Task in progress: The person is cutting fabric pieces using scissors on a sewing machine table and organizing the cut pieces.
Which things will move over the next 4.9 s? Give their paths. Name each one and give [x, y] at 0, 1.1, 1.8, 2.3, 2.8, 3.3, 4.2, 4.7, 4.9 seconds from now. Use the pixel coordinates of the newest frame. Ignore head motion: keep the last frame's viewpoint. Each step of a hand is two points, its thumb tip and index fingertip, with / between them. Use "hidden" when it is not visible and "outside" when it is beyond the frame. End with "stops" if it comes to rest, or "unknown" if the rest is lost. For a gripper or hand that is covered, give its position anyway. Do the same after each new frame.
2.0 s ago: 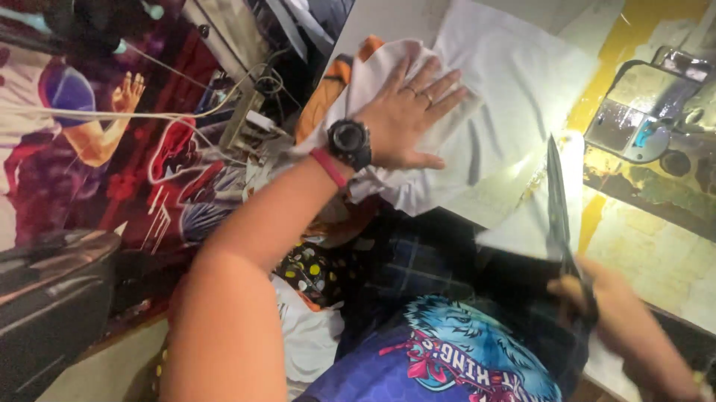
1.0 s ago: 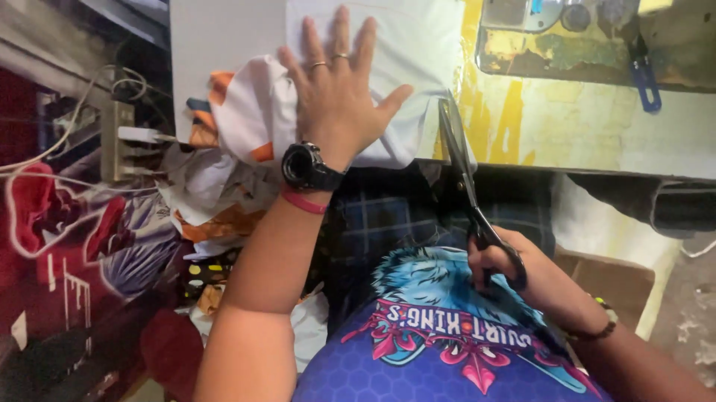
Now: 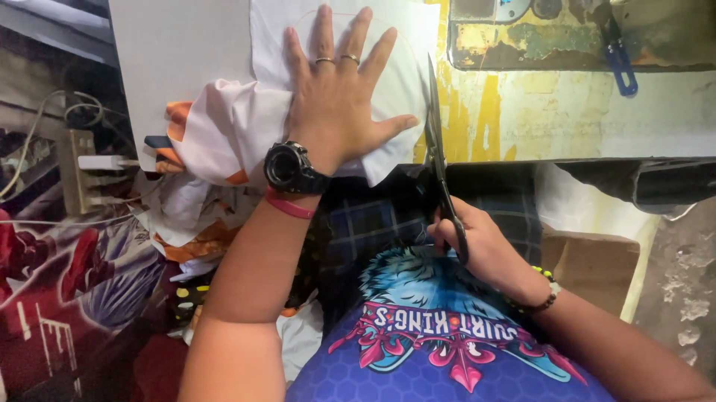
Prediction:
black-handled scissors: [441, 173] [476, 108] [502, 179] [477, 194] [478, 182] [467, 167] [474, 128] [478, 93] [483, 90]
white and orange garment: [313, 100] [304, 96] [292, 87] [271, 95] [272, 92] [273, 96] [262, 83] stops
left hand: [416, 119]/[391, 28] [413, 125]/[385, 30] [367, 125]/[356, 23] [414, 133]/[383, 41] [429, 124]/[390, 33] [432, 121]/[390, 30] [429, 124]/[389, 30] [426, 129]/[380, 30] [388, 94]/[302, 30]
right hand: [436, 228]/[438, 232] [503, 160]/[514, 166] [506, 233]/[521, 238] [483, 247]/[489, 263] [479, 234]/[484, 239] [475, 226]/[477, 229] [489, 187]/[508, 192] [521, 139]/[531, 140] [526, 132]/[542, 137]

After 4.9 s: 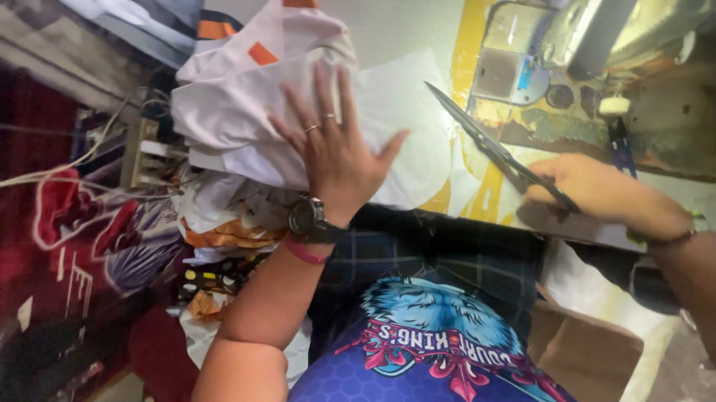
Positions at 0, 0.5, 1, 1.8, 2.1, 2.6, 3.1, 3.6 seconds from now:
black-handled scissors: [498, 151] [491, 263] [471, 241] [475, 236] [475, 234] [483, 253] [484, 258] [467, 221]
white and orange garment: [308, 112] [378, 88] [370, 126] [381, 118] [370, 130] [329, 126] stops
left hand: [410, 137]/[348, 73] [428, 173]/[426, 103] [430, 185]/[424, 113] [462, 53]/[473, 19] [302, 61]/[282, 41] [391, 125]/[371, 70] [404, 147]/[407, 112] [402, 147]/[406, 111]
right hand: [530, 196]/[545, 203] [497, 319]/[510, 323] [477, 296]/[476, 298] [471, 284]/[482, 295] [477, 283]/[489, 297] [485, 305]/[500, 320] [494, 315]/[497, 320] [474, 275]/[477, 282]

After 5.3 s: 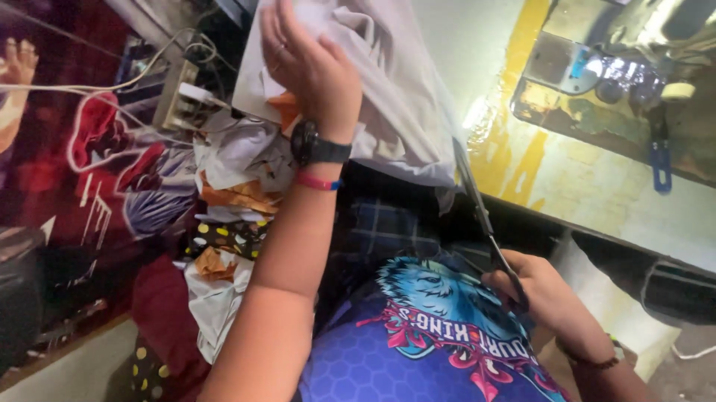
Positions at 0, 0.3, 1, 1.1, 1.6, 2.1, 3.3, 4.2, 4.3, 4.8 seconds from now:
black-handled scissors: [484, 221] [487, 225] [488, 231] [489, 229] [490, 231] [483, 236] [470, 180] [464, 133] [463, 131] [460, 103]
white and orange garment: [369, 89] [369, 93] [367, 104] [368, 106] [382, 106] [380, 89] [370, 93] [372, 84] stops
right hand: [488, 280]/[498, 288] [489, 280]/[498, 289] [488, 280]/[498, 290] [489, 280]/[498, 290] [489, 278]/[492, 288] [489, 292]/[488, 293] [466, 237]/[471, 241] [461, 194]/[469, 206] [463, 195]/[472, 207] [462, 166]/[465, 176]

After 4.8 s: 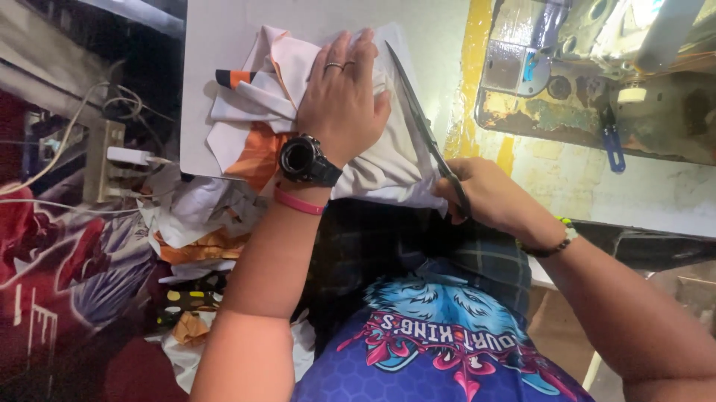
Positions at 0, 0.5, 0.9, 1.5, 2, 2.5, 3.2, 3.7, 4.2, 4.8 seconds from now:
black-handled scissors: [426, 132] [421, 116] [600, 218] [647, 171] [652, 156] stops
white and orange garment: [330, 121] [335, 125] [344, 125] [322, 153] [347, 168] [346, 146] [315, 143] [254, 267] outside outside
left hand: [383, 92]/[374, 53] [383, 91]/[371, 36] [424, 113]/[448, 75] [314, 116]/[312, 101] [343, 112]/[347, 96] [262, 140]/[263, 135] [250, 154]/[245, 151] outside unknown
right hand: [439, 190]/[444, 200] [430, 172]/[447, 187] [591, 275]/[605, 293] [633, 189]/[651, 185] [635, 217]/[645, 212] [514, 224]/[514, 211] [356, 65]/[348, 26] [508, 77]/[508, 82] [432, 288]/[524, 248] [628, 321]/[648, 289]

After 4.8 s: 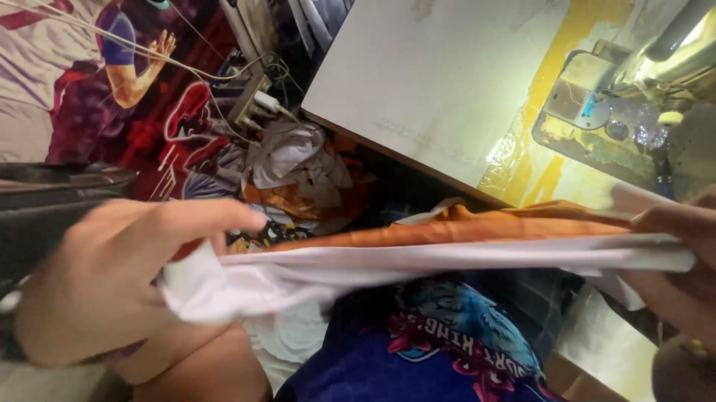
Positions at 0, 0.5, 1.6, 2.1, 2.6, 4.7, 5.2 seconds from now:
white and orange garment: [414, 248] [462, 138] [457, 89] [491, 104] [476, 112] [473, 98] [465, 121]
left hand: [251, 311]/[250, 217] [278, 47]/[278, 31] [554, 101]/[558, 65] unknown
right hand: [617, 263]/[635, 224] [630, 181]/[611, 137] [541, 230]/[541, 227] [538, 185]/[559, 154] [522, 178]/[547, 139] [514, 181]/[549, 136] [630, 145]/[653, 140]

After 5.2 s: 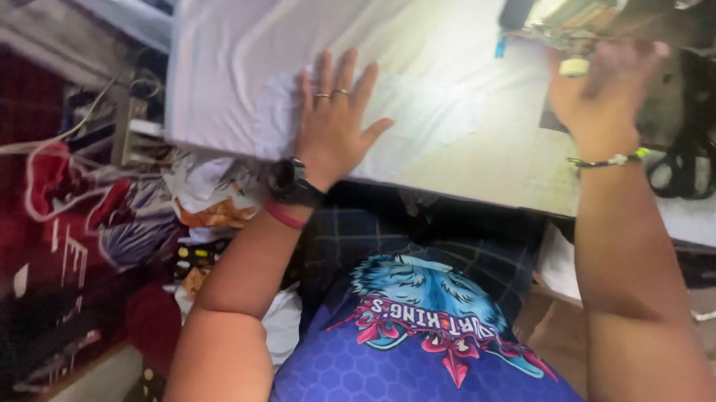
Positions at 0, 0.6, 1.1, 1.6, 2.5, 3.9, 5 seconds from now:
white and orange garment: [364, 95] [352, 87] [356, 95] [359, 97] [362, 86] [358, 78] [354, 67]
left hand: [392, 122]/[377, 68] [425, 137]/[419, 82] [386, 125]/[367, 68] [353, 125]/[315, 68] [456, 139]/[472, 105] [465, 123]/[466, 91] [474, 98]/[466, 68]
right hand: [559, 72]/[585, 56] [502, 146]/[497, 135] [413, 163]/[453, 96] [440, 159]/[481, 104] [507, 105]/[511, 78] [474, 139]/[479, 98] [483, 113]/[491, 71]

